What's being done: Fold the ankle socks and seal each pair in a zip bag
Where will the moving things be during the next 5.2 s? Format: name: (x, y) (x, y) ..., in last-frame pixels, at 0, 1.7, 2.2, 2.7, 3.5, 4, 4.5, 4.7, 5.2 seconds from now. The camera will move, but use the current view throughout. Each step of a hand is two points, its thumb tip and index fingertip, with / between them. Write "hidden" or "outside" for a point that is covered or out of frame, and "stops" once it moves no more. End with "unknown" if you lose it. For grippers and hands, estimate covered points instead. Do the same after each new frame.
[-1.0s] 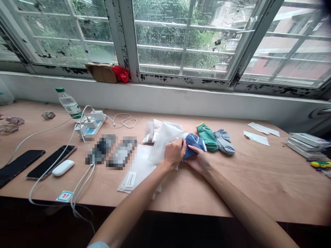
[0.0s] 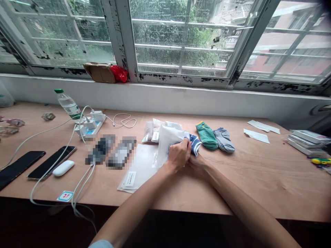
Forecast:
blue ankle socks with white trim: (193, 145) hidden (186, 147) (185, 152) (174, 140) hidden hidden hidden hidden
frosted zip bag: (169, 143) (176, 145) (187, 147) (186, 150) (173, 140) (172, 138) (173, 140) stops
left hand: (191, 144)/(188, 146) (194, 146)/(192, 148) (186, 137)/(182, 132) (182, 140)/(177, 137) (185, 159)/(183, 151) (179, 149)/(183, 146) (185, 152)/(187, 153) (185, 154)/(188, 154) (185, 156)/(190, 154)
right hand: (181, 151)/(182, 149) (180, 142)/(180, 147) unknown

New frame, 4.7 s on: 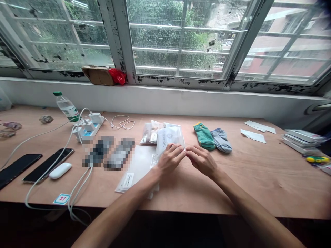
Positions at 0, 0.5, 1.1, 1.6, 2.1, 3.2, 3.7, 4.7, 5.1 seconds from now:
blue ankle socks with white trim: hidden hidden (176, 147) (178, 146) (182, 134) (180, 138) hidden hidden hidden
frosted zip bag: (170, 141) (172, 142) (177, 147) (178, 146) (183, 133) (180, 136) (186, 134) (189, 135) (189, 135)
green ankle socks with yellow trim: (205, 137) (205, 137) (205, 137) (205, 137) (205, 137) (205, 137) (205, 137) (187, 145) (172, 164)
left hand: (182, 154)/(185, 155) (183, 156)/(188, 154) (191, 166)/(192, 166) (190, 164)/(191, 164) (176, 139)/(173, 136) (165, 134)/(155, 128) (184, 142)/(182, 132) (188, 140)/(185, 142) (181, 156)/(181, 155)
right hand: (188, 155)/(182, 157) (190, 154)/(183, 154) (189, 137)/(188, 140) (189, 142)/(186, 135) (193, 138)/(192, 139) (184, 150)/(183, 143) (192, 153)/(185, 140) (183, 160)/(180, 152) (181, 156)/(179, 155)

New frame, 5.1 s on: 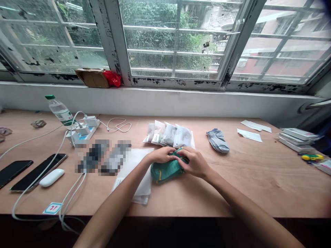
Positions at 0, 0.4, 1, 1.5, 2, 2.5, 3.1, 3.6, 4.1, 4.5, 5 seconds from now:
green ankle socks with yellow trim: (169, 167) (173, 171) stops
right hand: (178, 158)/(176, 157) (182, 160)/(180, 160) (189, 158)/(185, 156) (192, 162)/(189, 167) (192, 162)/(188, 161) (190, 158)/(187, 163) (190, 160)/(186, 161) stops

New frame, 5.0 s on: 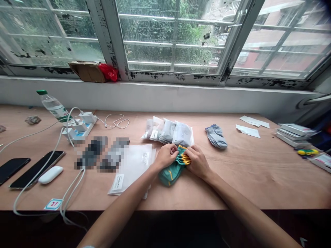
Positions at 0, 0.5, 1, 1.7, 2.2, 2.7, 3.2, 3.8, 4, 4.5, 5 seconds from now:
green ankle socks with yellow trim: (173, 169) (173, 169) (173, 170) (172, 158) (171, 154) (174, 153) (184, 147) (184, 147) (185, 147) (187, 148) (187, 146)
frosted zip bag: (133, 167) (133, 167) (133, 167) (133, 167) (131, 169) (142, 164) (157, 154) (161, 151) (160, 153) (163, 153) (164, 148)
left hand: (178, 152)/(178, 153) (177, 156)/(180, 155) (178, 151)/(178, 154) (173, 146)/(175, 145) (155, 153)/(151, 155) (148, 142)/(147, 147) (169, 140)/(169, 146) (176, 145)/(173, 149) (176, 145)/(174, 149) (179, 146)/(178, 148) (181, 144)/(180, 146)
right hand: (186, 157)/(184, 158) (186, 158)/(184, 157) (186, 159)/(183, 158) (176, 149)/(175, 148) (174, 150)/(174, 147) (173, 151)/(174, 148) (182, 145)/(180, 140) unknown

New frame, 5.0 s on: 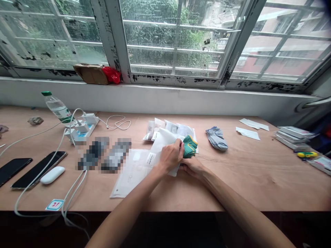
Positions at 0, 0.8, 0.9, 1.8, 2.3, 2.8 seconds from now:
green ankle socks with yellow trim: (189, 147) (189, 145) (187, 147) (187, 152) (178, 147) (172, 147)
left hand: (183, 145)/(181, 147) (182, 146)/(180, 148) (180, 144)/(179, 145) (182, 145)/(180, 148) (187, 151)/(185, 154) (190, 153)/(187, 157)
right hand: (176, 161)/(174, 152) (184, 146)/(182, 143) (180, 151)/(178, 145) (183, 149)/(182, 144) (182, 150)/(181, 150) (181, 151)/(183, 152)

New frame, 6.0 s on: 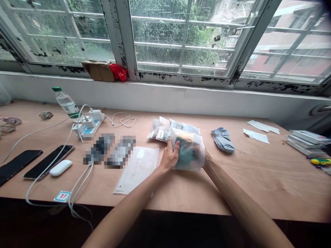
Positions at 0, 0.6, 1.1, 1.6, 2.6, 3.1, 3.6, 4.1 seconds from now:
green ankle socks with yellow trim: (185, 152) (186, 153) (184, 153) (181, 147) (171, 140) (171, 139) (173, 141) (177, 143)
frosted zip bag: (187, 150) (188, 152) (187, 153) (183, 147) (173, 141) (172, 140) (174, 142) (178, 144)
left hand: (179, 143)/(178, 139) (180, 144)/(178, 140) (185, 146)/(180, 139) (179, 141)/(175, 137) (183, 151)/(179, 140) (181, 158)/(180, 160) (184, 162)/(186, 161) (185, 165)/(186, 167)

